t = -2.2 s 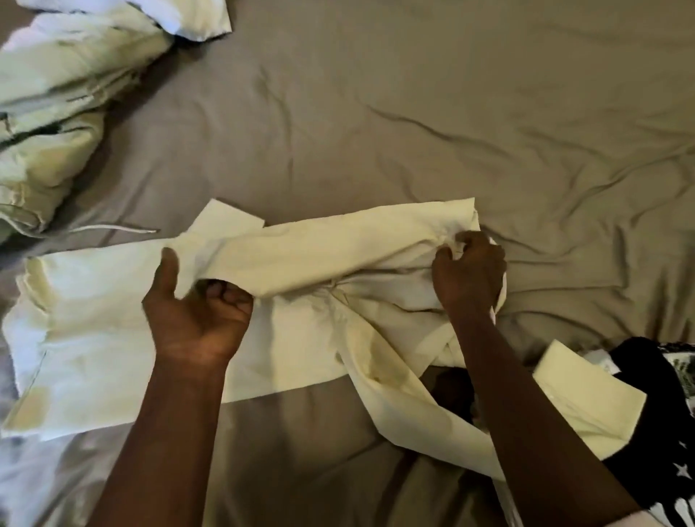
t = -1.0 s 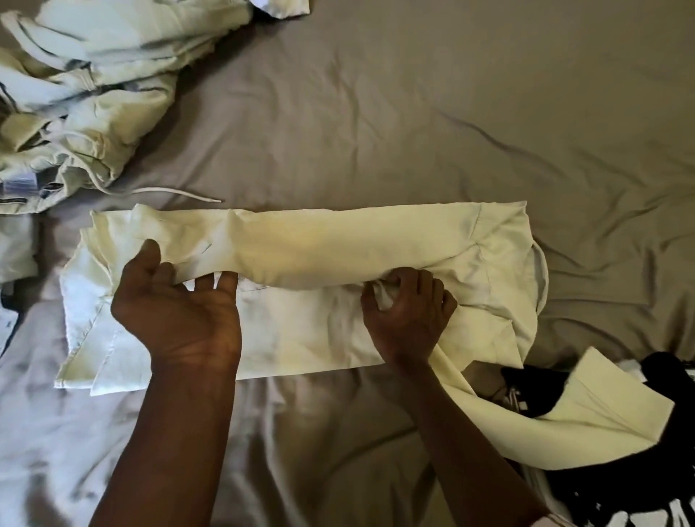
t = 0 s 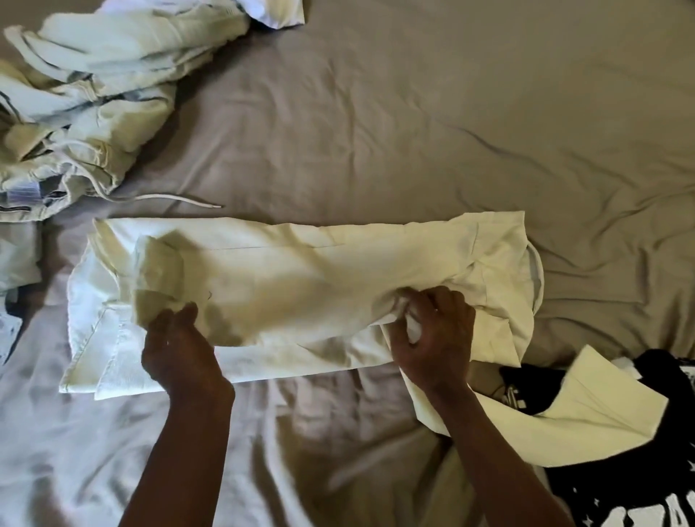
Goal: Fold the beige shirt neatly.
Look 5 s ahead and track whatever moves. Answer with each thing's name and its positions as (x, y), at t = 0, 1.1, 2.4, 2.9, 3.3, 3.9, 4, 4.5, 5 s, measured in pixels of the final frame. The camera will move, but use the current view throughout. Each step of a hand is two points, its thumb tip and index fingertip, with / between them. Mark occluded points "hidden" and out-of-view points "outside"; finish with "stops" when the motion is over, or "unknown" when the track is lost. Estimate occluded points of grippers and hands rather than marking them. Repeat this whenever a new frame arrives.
cream long-sleeved collared shirt: (304, 296) (290, 300) (314, 305) (365, 328) (332, 323) (325, 310) (320, 307) (345, 314) (333, 310)
left hand: (196, 301)/(180, 303) (166, 248)/(112, 276) (444, 354)/(433, 369) (441, 273)/(447, 273) (410, 307)/(400, 284) (398, 369)/(396, 366) (405, 377)/(400, 374) (513, 332)/(512, 300) (403, 359)/(392, 343)
right hand: (401, 316)/(405, 294) (314, 266)/(356, 233) (491, 316)/(487, 313) (596, 322)/(594, 334) (617, 284)/(613, 279) (530, 339)/(529, 341) (540, 344)/(524, 342) (525, 304)/(529, 311) (412, 467)/(400, 455)

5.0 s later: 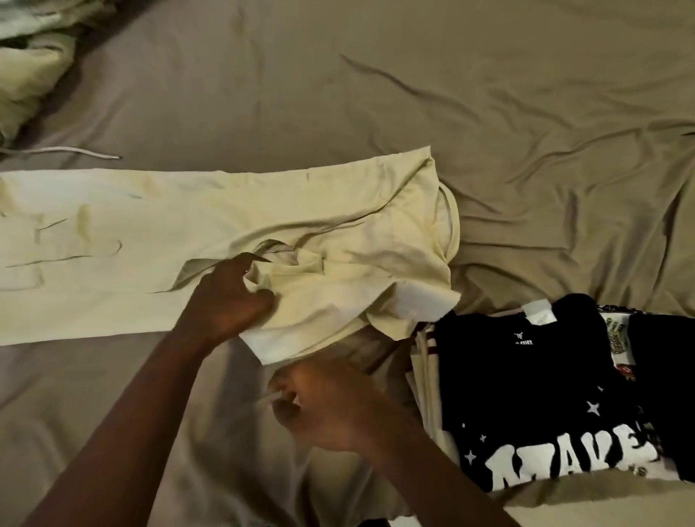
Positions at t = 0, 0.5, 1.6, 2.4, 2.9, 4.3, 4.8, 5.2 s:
cream long-sleeved collared shirt: (195, 244) (220, 252) (196, 233) (194, 236) (196, 232) (212, 249) (215, 248) (213, 285)
left hand: (279, 297)/(273, 283) (272, 301)/(276, 301) (309, 194)/(311, 224) (311, 212)/(286, 212) (296, 179)/(280, 174) (186, 308)/(192, 308) (79, 295)/(81, 300) (115, 364)/(105, 334)
right hand: (271, 400)/(275, 393) (317, 232)/(321, 237) (401, 230)/(392, 218) (347, 247)/(359, 207) (328, 275)/(349, 226) (260, 275)/(303, 220) (278, 274)/(306, 221) (172, 246)/(146, 242)

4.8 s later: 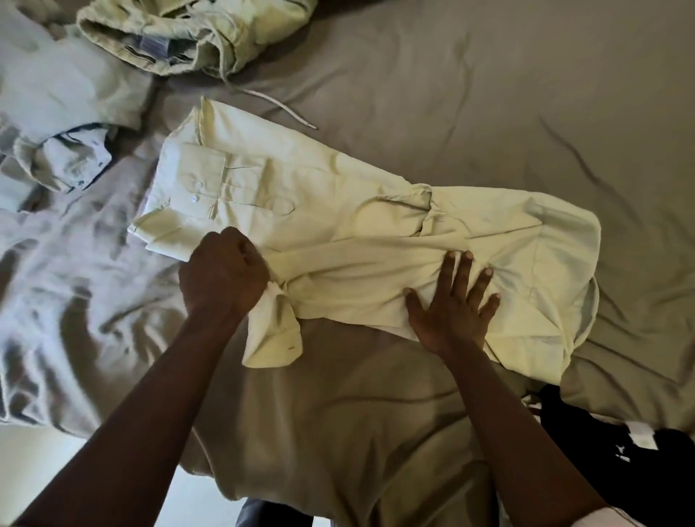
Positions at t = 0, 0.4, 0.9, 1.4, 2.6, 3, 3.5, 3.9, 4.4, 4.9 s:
cream long-sleeved collared shirt: (375, 250) (367, 286) (354, 257) (387, 260) (353, 243) (343, 238) (392, 274) (393, 259) (403, 245) (403, 246)
left hand: (253, 246)/(247, 249) (255, 319)/(248, 286) (211, 265)/(217, 247) (211, 260)/(178, 209) (159, 131)/(174, 156) (298, 206)/(300, 179) (445, 222)/(443, 170) (446, 200)/(435, 182) (475, 243)/(480, 226) (423, 252)/(457, 275)
right hand: (409, 294)/(455, 257) (344, 234)/(319, 219) (366, 202)/(361, 198) (319, 261)/(309, 236) (250, 266)/(236, 242) (375, 224)/(370, 172) (482, 206)/(482, 181) (427, 281)/(434, 242) (519, 237)/(465, 240) (469, 230)/(461, 221)

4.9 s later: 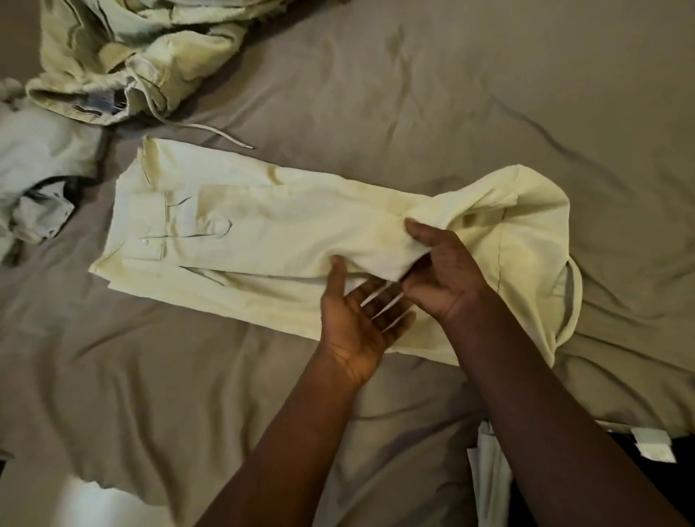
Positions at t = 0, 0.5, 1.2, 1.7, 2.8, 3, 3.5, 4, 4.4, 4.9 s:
cream long-sleeved collared shirt: (331, 252) (329, 258) (339, 266) (304, 252) (345, 251) (359, 257) (353, 256) (367, 265) (357, 256) (424, 264)
left hand: (351, 255)/(398, 275) (304, 272)/(247, 268) (344, 251)/(329, 210) (199, 209)/(180, 171) (284, 216)/(278, 206) (233, 203)/(227, 197) (244, 223)/(208, 191) (244, 207)/(227, 203) (244, 205)/(239, 175) (359, 226)/(335, 210)
right hand: (398, 226)/(391, 217) (451, 280)/(467, 266) (360, 256)/(382, 210) (330, 248)/(353, 212) (312, 217)/(291, 218) (293, 234)/(299, 227) (223, 230)/(232, 190) (257, 222)/(280, 188) (263, 211)/(284, 183) (402, 264)/(415, 258)

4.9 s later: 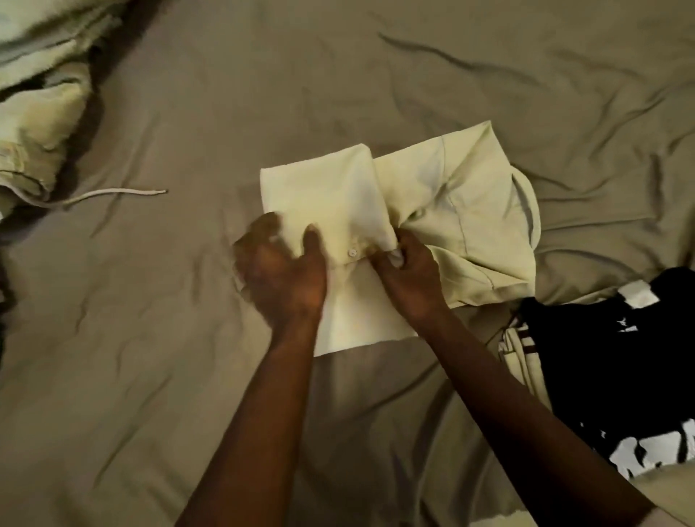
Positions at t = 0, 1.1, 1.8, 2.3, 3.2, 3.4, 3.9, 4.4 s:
cream long-sleeved collared shirt: (391, 234) (441, 223) (450, 237) (367, 309) (361, 301) (359, 302) (640, 215) outside
left hand: (315, 226)/(283, 220) (501, 202)/(466, 177) (452, 244)/(441, 191) (283, 278)/(260, 275) (271, 272)/(256, 287) (312, 307)/(295, 296) (579, 235)/(572, 200) (619, 221)/(623, 199)
right hand: (371, 243)/(379, 230) (540, 230)/(513, 240) (519, 242)/(535, 209) (442, 248)/(443, 248) (438, 228)/(451, 241) (419, 279)/(425, 269) outside outside

